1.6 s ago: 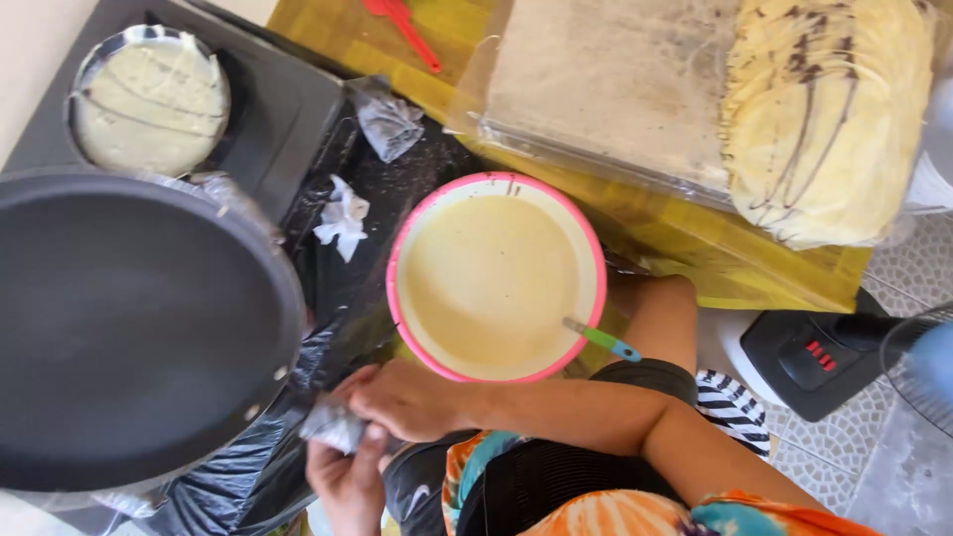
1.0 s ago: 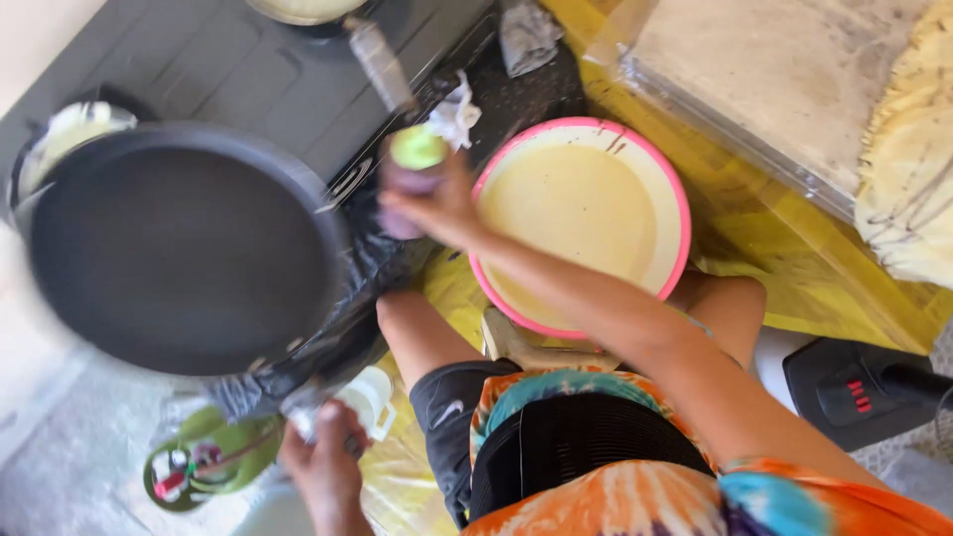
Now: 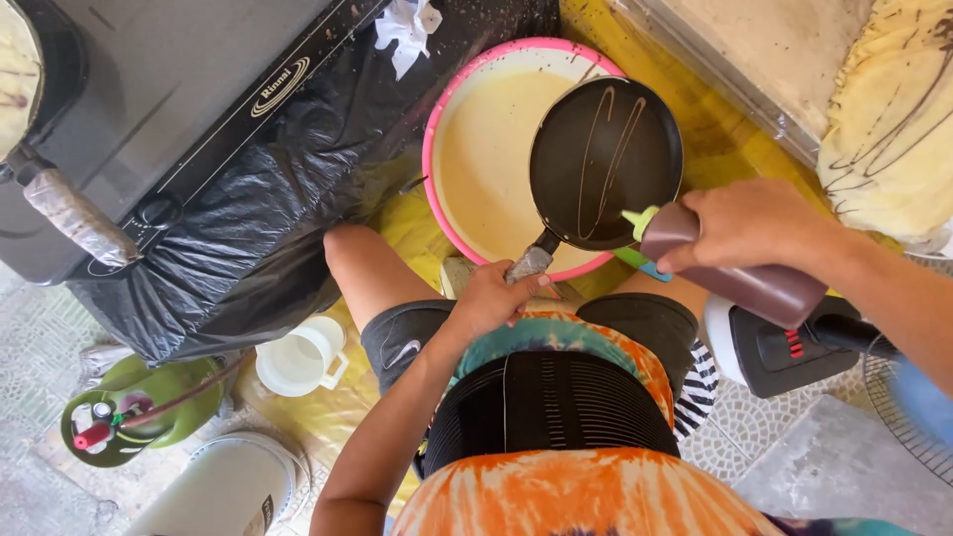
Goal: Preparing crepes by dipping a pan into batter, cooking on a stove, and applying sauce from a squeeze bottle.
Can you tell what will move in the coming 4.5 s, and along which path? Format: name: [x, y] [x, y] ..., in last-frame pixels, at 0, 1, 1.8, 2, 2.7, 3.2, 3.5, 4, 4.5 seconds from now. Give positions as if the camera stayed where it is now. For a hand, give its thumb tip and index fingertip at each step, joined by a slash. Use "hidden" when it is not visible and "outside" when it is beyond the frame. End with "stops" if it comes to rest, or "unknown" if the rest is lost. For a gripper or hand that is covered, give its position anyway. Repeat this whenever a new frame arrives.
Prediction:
black crepe pan with wrapped handle: [606, 164] [416, 87] [511, 120] [522, 121] [525, 112] [563, 47] [606, 144] [643, 147] [633, 111]
sauce squeeze bottle with green cap: [727, 265] [308, 97] stops
ladle with green handle: [637, 261] hidden [705, 187] [685, 191] [690, 118] [692, 170] [698, 152] [770, 148] [757, 180]
left hand: [549, 276]/[520, 301] [423, 301]/[411, 322] [460, 234]/[422, 249] [473, 213]/[444, 242] [464, 217]/[473, 242] [533, 209]/[525, 229] [551, 203]/[535, 236] [561, 271]/[554, 275] [555, 259]/[546, 263]
right hand: [654, 268]/[689, 235] [504, 202]/[508, 161] [765, 226]/[752, 190] [743, 232]/[739, 198] [742, 177]/[739, 136] [767, 225]/[751, 197] [748, 232]/[757, 178] [799, 237]/[816, 183] [817, 282]/[824, 223]

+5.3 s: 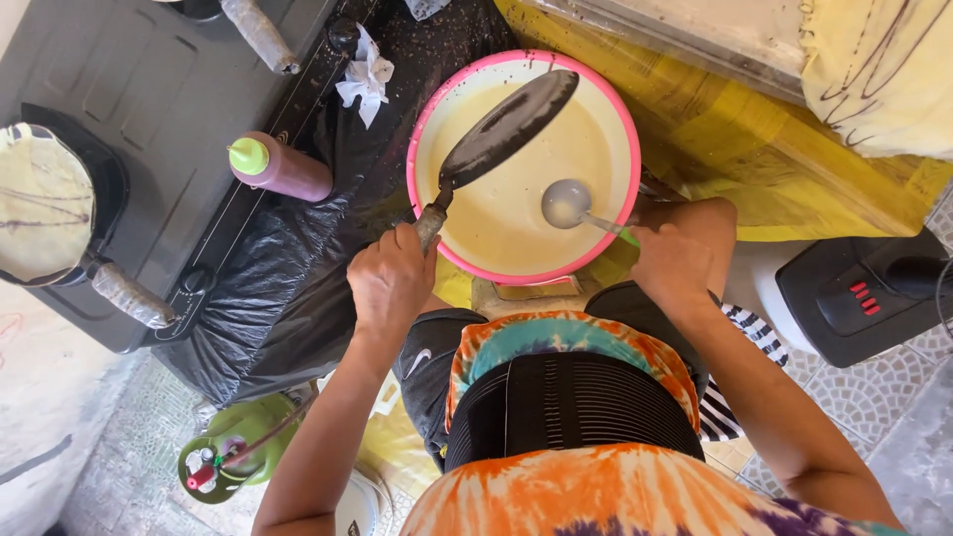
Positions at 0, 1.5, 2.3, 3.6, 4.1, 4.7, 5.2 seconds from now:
black crepe pan with wrapped handle: [508, 130] [533, 125] [466, 39] [79, 199] stops
black crepe pan with wrapped handle: [39, 204] [39, 204] outside [947, 16] outside [33, 301] [296, 199]
sauce squeeze bottle with green cap: [283, 167] [283, 167] [283, 167] [283, 167] [283, 167] [283, 167] [385, 144]
ladle with green handle: [605, 225] hidden [618, 246] stops
left hand: [440, 243]/[406, 250] [440, 235]/[439, 252] [284, 212]/[288, 217] [178, 317]/[191, 308] [451, 205]/[423, 168] [277, 388]/[277, 391] [360, 329]/[362, 359]
right hand: [644, 258]/[632, 235] [458, 267]/[453, 250] [21, 290]/[64, 311] [884, 197]/outside [869, 106]/[818, 126] [305, 192]/[316, 132] [366, 170]/[384, 99]

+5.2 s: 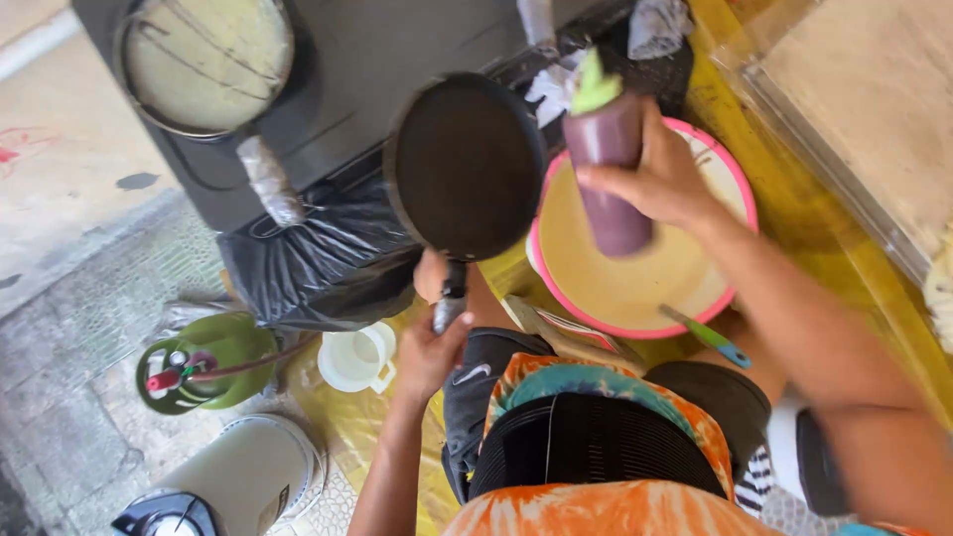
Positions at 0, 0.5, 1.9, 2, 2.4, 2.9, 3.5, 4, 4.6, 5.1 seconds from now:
black crepe pan with wrapped handle: [466, 167] [685, 244] [597, 178] [615, 196] [635, 193] [676, 206] [654, 179] [725, 159] [758, 240] [800, 243]
sauce squeeze bottle with green cap: [608, 164] [768, 333] [466, 134] stops
ladle with green handle: [700, 333] [700, 333] [682, 318] [688, 319] [800, 276] [780, 269] [813, 213] [798, 249] [819, 246] [857, 253]
left hand: [469, 315]/[457, 344] [613, 341]/[595, 350] [530, 319]/[509, 328] [546, 314]/[525, 328] [553, 288]/[524, 309] [594, 260]/[572, 282] [570, 274]/[577, 297] [636, 259]/[631, 286] [651, 315]/[625, 324] [657, 341]/[639, 346]
right hand: [580, 178]/[616, 123] [712, 344]/[739, 301] [690, 319]/[708, 319] [702, 324]/[714, 328] [854, 314]/[837, 319] [808, 317]/[818, 286] [829, 271]/[850, 237] [829, 317]/[842, 278] [838, 313]/[857, 283] [878, 332]/[908, 298]

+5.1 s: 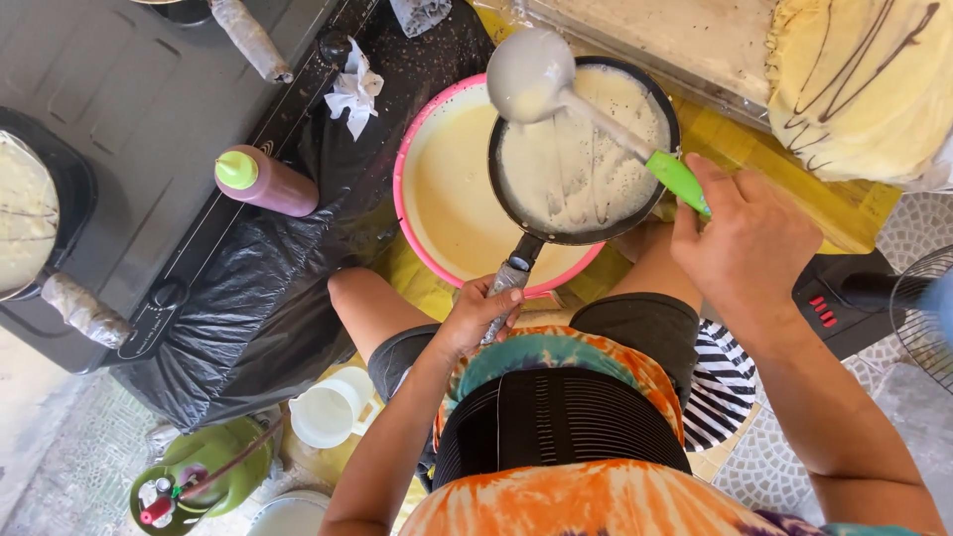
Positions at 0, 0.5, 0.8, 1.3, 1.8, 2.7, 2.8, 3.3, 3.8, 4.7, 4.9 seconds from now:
black crepe pan with wrapped handle: [584, 150] [481, 152] [500, 144] [495, 160] [487, 157] [384, 30] outside outside outside stops
black crepe pan with wrapped handle: [176, 3] hidden hidden hidden hidden outside outside [696, 79] [895, 58] [172, 116] outside
ladle with green handle: [625, 140] [629, 188] [599, 233] [590, 247] [604, 252] stops
left hand: [523, 293]/[514, 303] [438, 272]/[410, 270] [417, 273]/[397, 265] [438, 263]/[420, 276] [447, 249]/[427, 276] [387, 172]/[404, 185] [325, 94]/[355, 125] [233, 6]/[267, 38] [432, 222]/[459, 242] [418, 292]/[334, 271] [229, 399]/[233, 396]
right hand: [690, 201]/[693, 160] [668, 227]/[672, 204] [629, 258]/[625, 245] [612, 263]/[602, 255] [526, 132]/[520, 116] outside outside [761, 233]/[706, 222] [856, 221]/[928, 178] [419, 250]/[391, 280] [298, 218]/[307, 122]

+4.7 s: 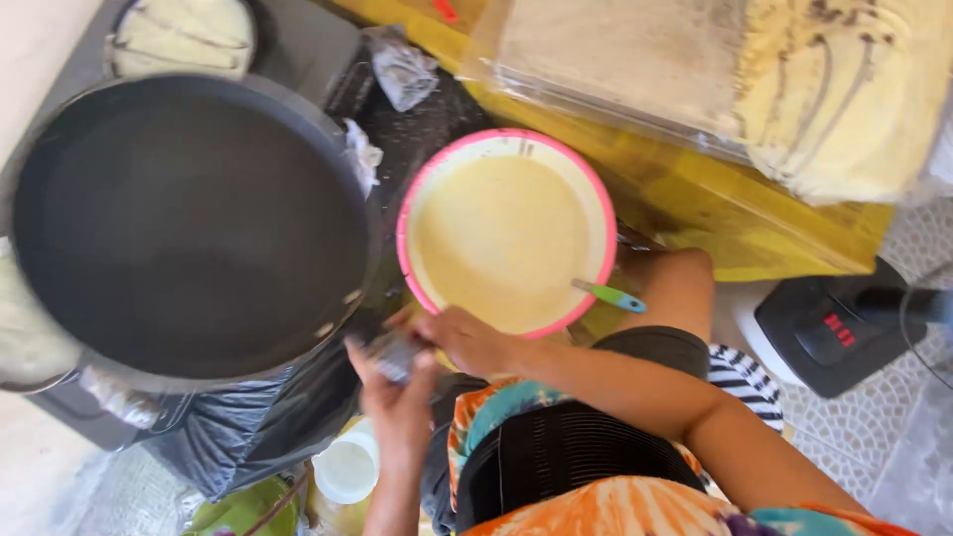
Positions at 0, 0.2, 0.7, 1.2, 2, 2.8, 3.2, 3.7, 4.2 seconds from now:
black crepe pan with wrapped handle: [194, 231] [28, 392] [266, 281] [506, 260] [138, 290] [442, 246] [450, 223] [468, 220] [458, 215]
sauce squeeze bottle with green cap: [277, 259] [277, 259] [393, 226] [585, 281] [367, 219] [280, 252] stops
ladle with green handle: [606, 295] [606, 295] [606, 295] [606, 295] [606, 295] [586, 278] [617, 232] [561, 247] [547, 218]
left hand: [423, 359]/[344, 342] [250, 477]/[254, 473] [342, 418]/[349, 456] [492, 363]/[477, 390] [298, 418]/[312, 438] [449, 363]/[443, 388] [435, 330]/[415, 356] [452, 301]/[453, 330] [449, 326]/[471, 345]
right hand: [419, 322]/[397, 348] [309, 292]/[313, 206] [373, 247]/[384, 184] [551, 317]/[575, 269] [355, 253]/[361, 198] [621, 288]/[629, 288] [689, 244]/[698, 240] [635, 262]/[621, 234] [631, 236]/[619, 209]

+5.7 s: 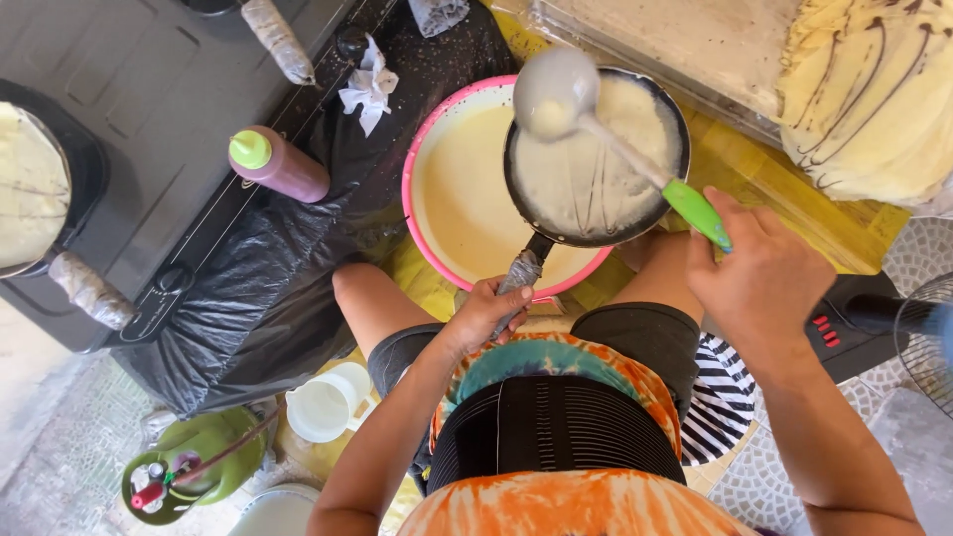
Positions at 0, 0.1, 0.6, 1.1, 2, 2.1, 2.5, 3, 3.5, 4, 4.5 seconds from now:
black crepe pan with wrapped handle: [27, 188] [27, 188] [27, 188] [27, 188] [27, 188] [27, 188] [27, 188] outside [383, 55] [931, 121] [946, 106]
black crepe pan with wrapped handle: [596, 156] [590, 153] [542, 171] [530, 162] [512, 166] [504, 165] [492, 164] [329, 42] outside [50, 208] [50, 208]
ladle with green handle: [640, 164] [635, 182] [613, 170] [622, 223] [595, 259] [582, 256] [596, 260] [613, 265] stops
left hand: [533, 291]/[522, 306] [529, 287]/[518, 303] [486, 265]/[483, 293] [458, 258]/[422, 273] [454, 272]/[435, 275] [459, 262]/[439, 273] [432, 255]/[424, 265] [254, 224]/[275, 238] [88, 265]/[121, 275] [122, 338]/[190, 337] [311, 287]/[354, 292]
right hand: [706, 225]/[711, 190] [702, 239]/[708, 200] [660, 227]/[671, 196] [659, 258]/[663, 235] [606, 276]/[610, 252] [580, 268]/[588, 237] [227, 295]/[235, 271] outside [530, 224]/[500, 230] [801, 271]/[818, 271] [860, 243]/[936, 212]

